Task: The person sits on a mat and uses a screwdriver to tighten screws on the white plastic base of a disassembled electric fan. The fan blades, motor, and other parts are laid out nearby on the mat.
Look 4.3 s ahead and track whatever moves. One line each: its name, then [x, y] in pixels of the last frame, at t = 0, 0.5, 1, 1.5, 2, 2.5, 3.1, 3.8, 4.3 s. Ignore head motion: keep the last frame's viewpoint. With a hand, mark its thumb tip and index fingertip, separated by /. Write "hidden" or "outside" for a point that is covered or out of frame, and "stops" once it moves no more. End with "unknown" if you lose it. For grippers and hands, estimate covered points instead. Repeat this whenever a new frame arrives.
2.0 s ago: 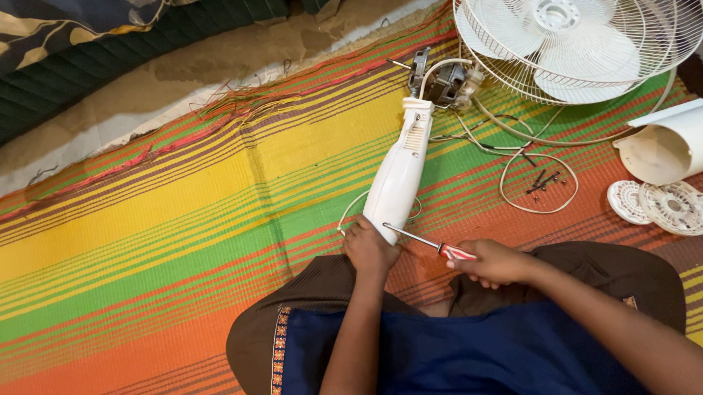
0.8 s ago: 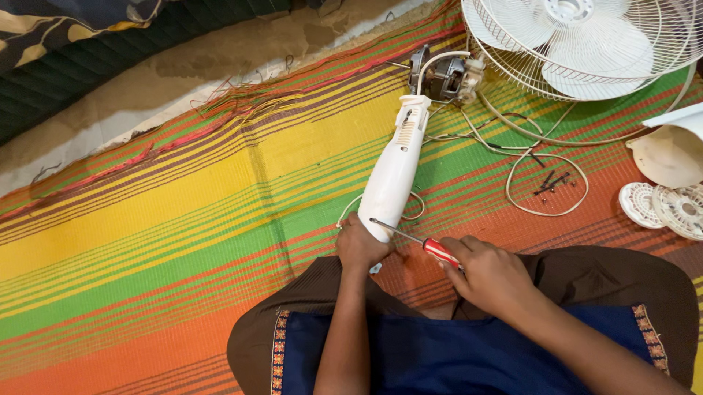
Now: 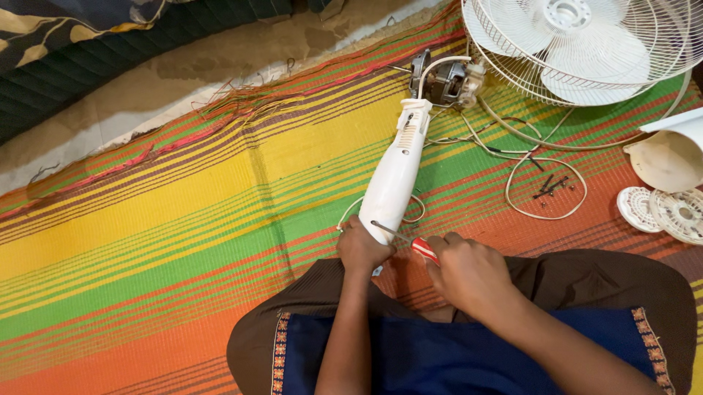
screwdriver with stars-and-stripes handle: [416, 245] [416, 247] [422, 243] [430, 252] [434, 249] stops
right hand: [429, 263]/[435, 245] [435, 265]/[429, 243] [441, 254]/[441, 242] [443, 261]/[446, 259] [457, 268]/[454, 244] [444, 270]/[447, 238] [460, 272]/[460, 249] [454, 269]/[458, 279] [461, 275]/[459, 247]

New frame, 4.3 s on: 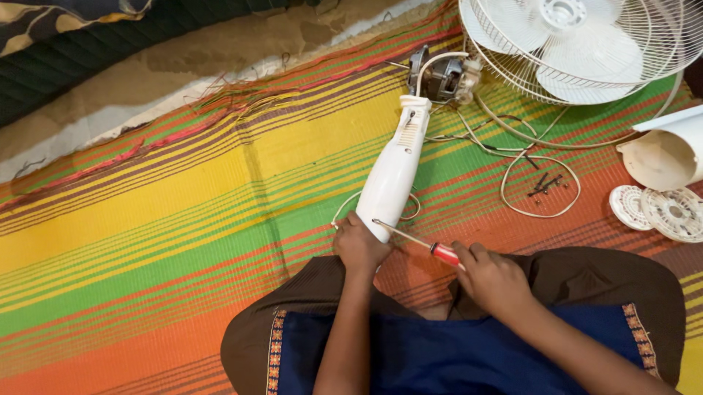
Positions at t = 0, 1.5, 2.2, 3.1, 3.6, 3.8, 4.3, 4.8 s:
screwdriver with stars-and-stripes handle: [434, 249] [416, 244] [427, 242] [424, 239] [424, 244] [425, 246] [422, 232] [426, 242]
right hand: [458, 271]/[457, 243] [444, 268]/[430, 242] [450, 246]/[441, 247] [454, 258]/[438, 235] [444, 253]/[441, 261] [443, 265]/[441, 243] [451, 241]/[434, 226] [436, 241]/[436, 243]

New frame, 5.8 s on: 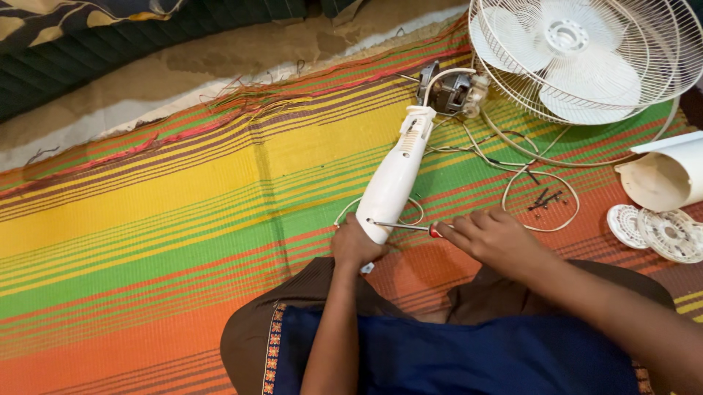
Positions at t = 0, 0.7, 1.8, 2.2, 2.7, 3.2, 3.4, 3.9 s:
screwdriver with stars-and-stripes handle: [433, 229] [426, 246] [443, 283] [454, 284] [466, 281] stops
left hand: [388, 248]/[353, 224] [388, 250]/[355, 222] [366, 271]/[350, 254] [369, 269]/[347, 243] [351, 250]/[352, 243] [347, 251]/[349, 243] [351, 254]/[354, 247] [356, 257]/[356, 248]
right hand: [464, 237]/[440, 220] [447, 272]/[438, 238] [460, 303]/[457, 276] [470, 297]/[473, 276] [480, 292]/[488, 277] stops

